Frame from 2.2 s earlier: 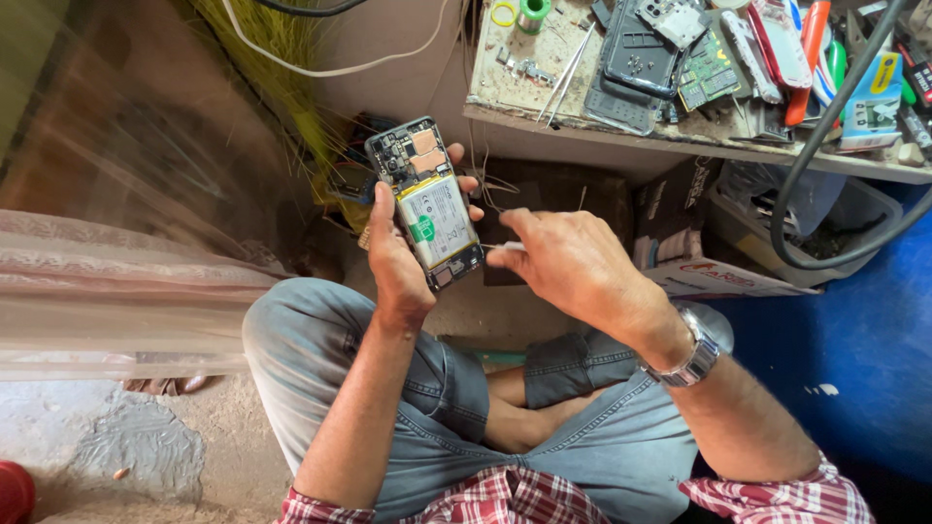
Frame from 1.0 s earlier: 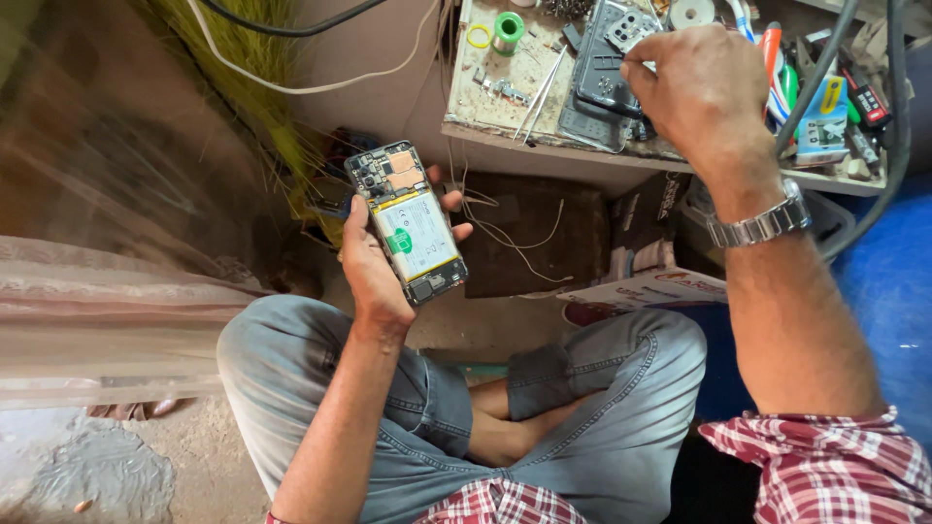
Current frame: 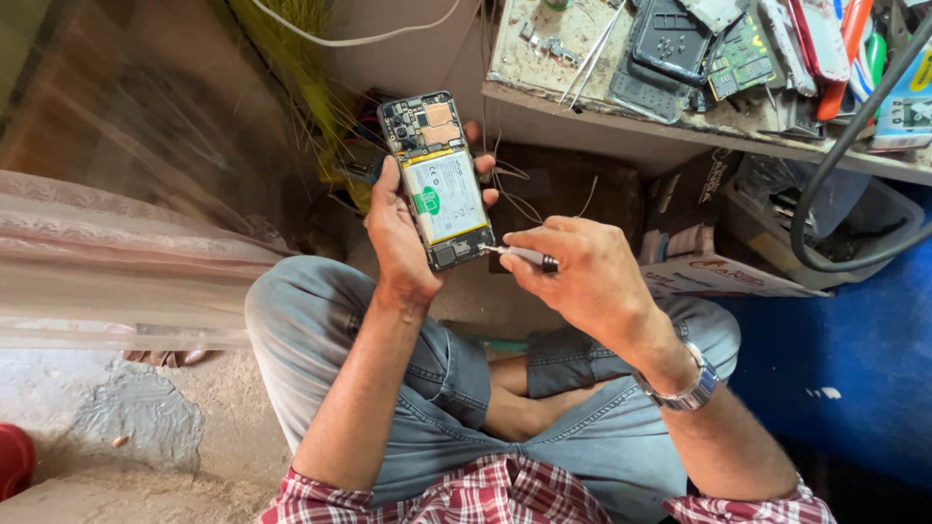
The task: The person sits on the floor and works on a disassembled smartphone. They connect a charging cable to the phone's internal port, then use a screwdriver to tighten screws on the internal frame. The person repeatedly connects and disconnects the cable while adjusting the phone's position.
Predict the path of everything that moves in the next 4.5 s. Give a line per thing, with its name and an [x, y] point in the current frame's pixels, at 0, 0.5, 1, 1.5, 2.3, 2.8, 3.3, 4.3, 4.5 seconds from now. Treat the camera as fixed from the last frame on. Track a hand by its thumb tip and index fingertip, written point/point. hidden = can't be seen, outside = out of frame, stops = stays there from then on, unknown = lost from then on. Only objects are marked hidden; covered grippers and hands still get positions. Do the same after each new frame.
opened smartphone with exposed battery: [437, 180] [443, 184] [449, 194] [442, 201] [435, 179] stops
small precision screwdriver: [530, 258] [501, 252] hidden hidden [522, 246] [539, 239] [533, 244] [516, 239] [515, 235]
black phone speaker module cover: [462, 249] [465, 254] [468, 270] [468, 275] [467, 247] stops
left hand: [387, 156]/[443, 120] [401, 166]/[454, 130] [403, 175]/[462, 138] [394, 177]/[453, 139] [391, 160]/[439, 121] [383, 157]/[431, 117] [380, 160]/[428, 117] [381, 158]/[430, 120] [382, 159]/[435, 122]
right hand: [504, 264]/[509, 239] [491, 259]/[515, 259] [493, 292]/[511, 270] [488, 288]/[505, 262] [506, 260]/[510, 239] [516, 247]/[522, 230] [511, 250]/[520, 234] [509, 258]/[514, 227] [505, 248]/[511, 224]

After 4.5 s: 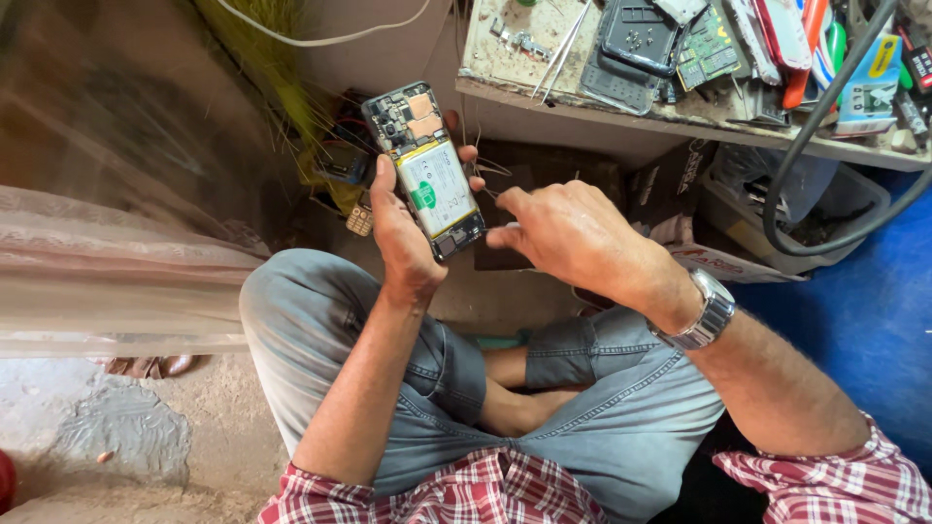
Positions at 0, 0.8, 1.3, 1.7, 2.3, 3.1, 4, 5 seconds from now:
small precision screwdriver: [510, 227] [513, 227] [521, 227] [661, 93] [671, 9] [528, 253] [497, 254] [503, 244]
right hand: [501, 240]/[506, 217] [502, 239]/[507, 212] [516, 237]/[514, 221] [629, 101]/[632, 82] [651, 14]/[660, 3] [504, 259]/[501, 237] [491, 268]/[503, 242] [489, 257]/[496, 228]

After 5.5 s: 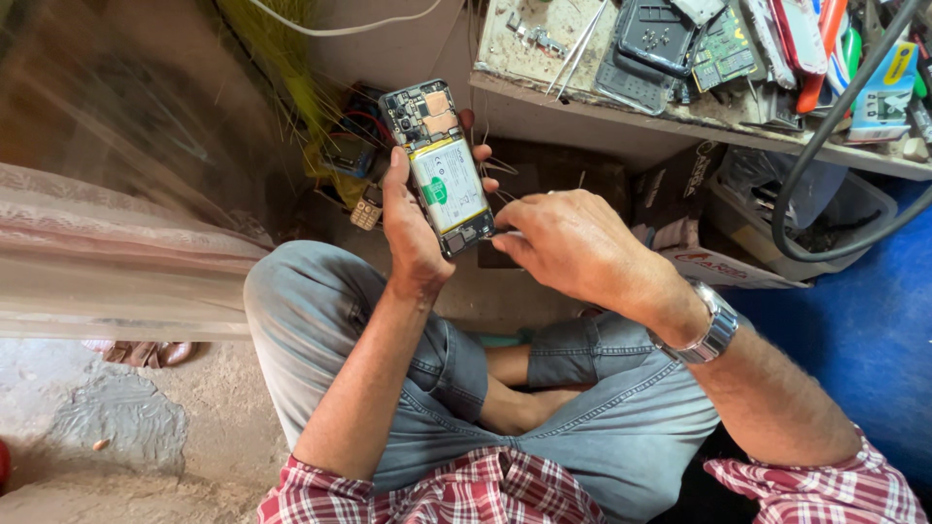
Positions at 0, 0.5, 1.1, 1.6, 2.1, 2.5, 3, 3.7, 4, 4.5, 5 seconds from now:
small precision screwdriver: [507, 234] [490, 240] [598, 144] [694, 11] [667, 58] [498, 256] [498, 257] [466, 254] [461, 255] [484, 257] [484, 252]
right hand: [498, 251]/[504, 223] [497, 247]/[505, 226] [588, 156]/[597, 138] [675, 19]/[684, 13] [643, 58]/[644, 20] [477, 267]/[479, 246] [479, 268]/[479, 248] [469, 271]/[488, 255] [470, 273]/[472, 244] [473, 273]/[471, 230] [471, 269]/[477, 240]

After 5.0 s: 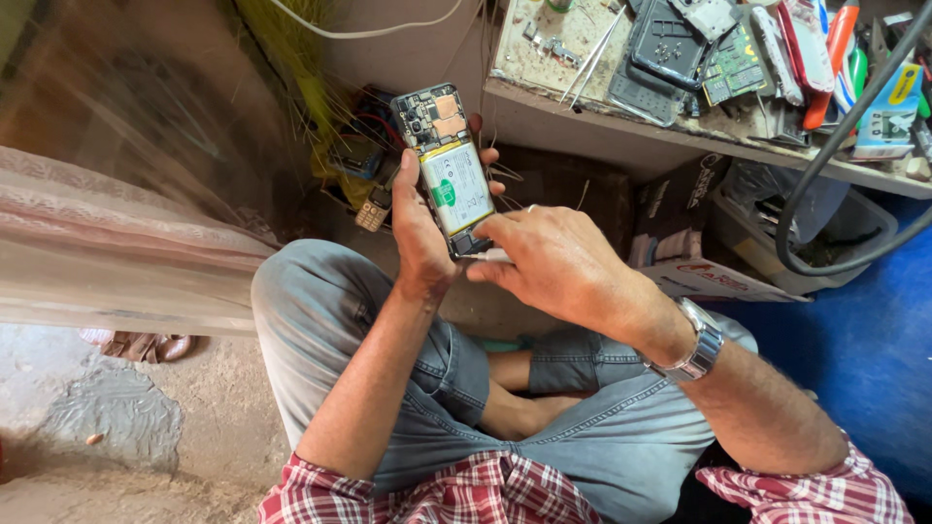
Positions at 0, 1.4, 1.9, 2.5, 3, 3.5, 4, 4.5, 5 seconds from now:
opened smartphone with exposed battery: [444, 170] [448, 172] [452, 177] [454, 180] [462, 181] [462, 177] stops
small precision screwdriver: [492, 255] [722, 21] [538, 242] [504, 280] [596, 236] [551, 256] [554, 236] [556, 233] [549, 255]
black phone speaker module cover: [467, 242] [475, 237] [475, 242] [466, 248] [482, 247] stops
left hand: [403, 153]/[459, 123] [404, 148]/[456, 117] [408, 149]/[464, 121] [415, 152]/[469, 131] [421, 149]/[475, 123] [420, 155]/[479, 125] [422, 156]/[483, 127] [420, 157]/[481, 130] [415, 161]/[472, 131]
right hand: [478, 271]/[485, 243] [695, 28]/[704, 16] [515, 247]/[516, 222] [506, 262]/[492, 231] [549, 236]/[547, 226] [510, 245]/[520, 223] [506, 233]/[510, 230] [513, 230]/[513, 229] [509, 239]/[516, 226]

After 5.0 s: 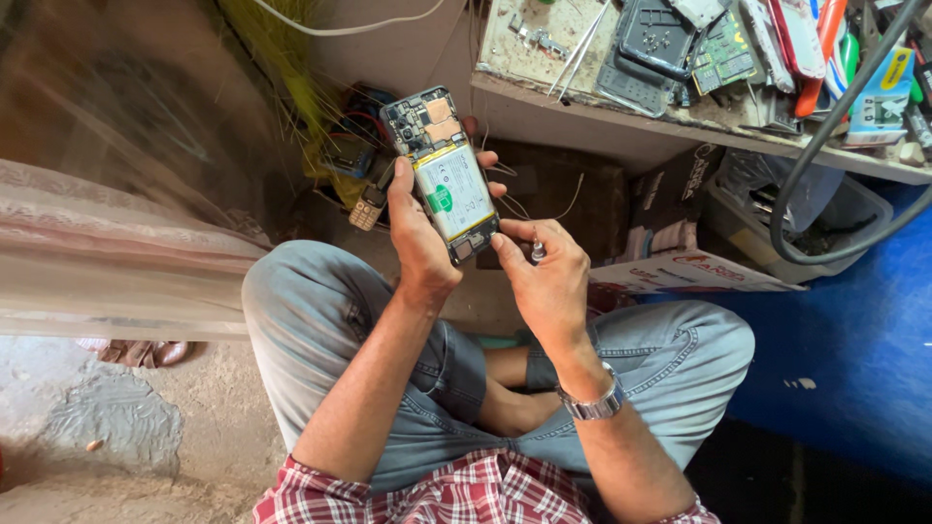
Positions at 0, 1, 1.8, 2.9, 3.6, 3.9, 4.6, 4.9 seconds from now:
opened smartphone with exposed battery: [441, 175] [444, 178] [449, 179] [455, 181] [488, 197] [500, 206] [507, 215] [510, 215]
small precision screwdriver: [537, 252] [541, 235] [640, 193] hidden [591, 212] [580, 199] [588, 186] [588, 195]
black phone speaker module cover: [473, 242] [472, 246] [572, 149] [671, 18] stops
left hand: [397, 161]/[455, 128] [401, 161]/[461, 130] [403, 154]/[457, 121] [407, 152]/[463, 116] [488, 190]/[515, 150] [501, 208]/[525, 179] [506, 220]/[530, 191] [505, 220]/[537, 193]
right hand: [497, 237]/[504, 223] [494, 228]/[499, 236] [619, 148]/[618, 145] outside [539, 204]/[542, 190] [532, 194]/[534, 172] [539, 203]/[547, 190] [547, 197]/[548, 166]

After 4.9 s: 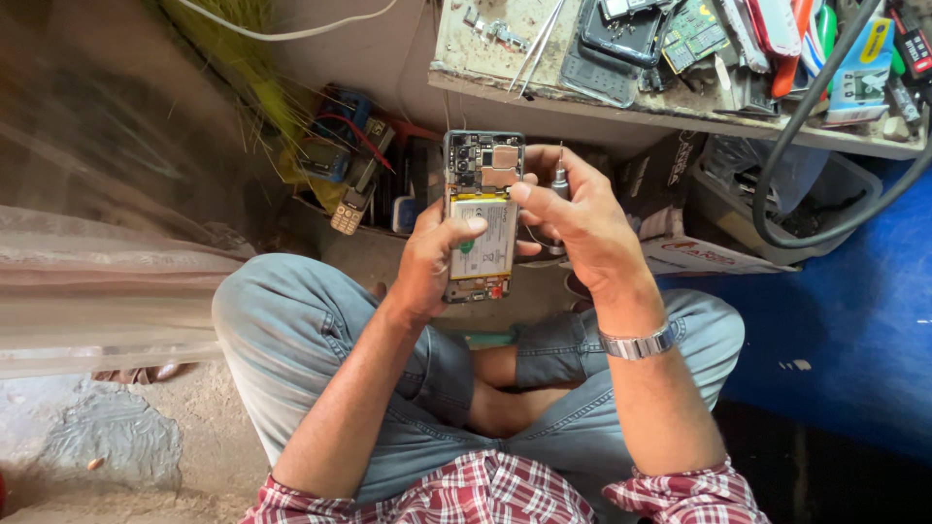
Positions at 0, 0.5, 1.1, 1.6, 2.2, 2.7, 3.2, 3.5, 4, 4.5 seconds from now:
opened smartphone with exposed battery: [482, 215] [449, 198] [456, 202] [462, 206] [462, 206] [453, 201] stops
small precision screwdriver: [561, 189] [532, 270] [530, 273] [519, 268] [520, 264] [541, 272] [537, 280] stops
left hand: [476, 221]/[509, 191] [446, 198]/[473, 147] [451, 206]/[481, 158] [456, 211]/[485, 164] [457, 210]/[488, 165] [453, 208]/[475, 152] [449, 206]/[476, 148] [451, 212]/[473, 147] [440, 205]/[469, 146] [445, 216]/[473, 148]
right hand: [518, 194]/[519, 162] [490, 283]/[491, 263] [487, 280]/[490, 259] [491, 280]/[492, 258] [494, 280]/[495, 257] [491, 268]/[493, 260] [497, 272]/[492, 263] [499, 268]/[496, 263] stops

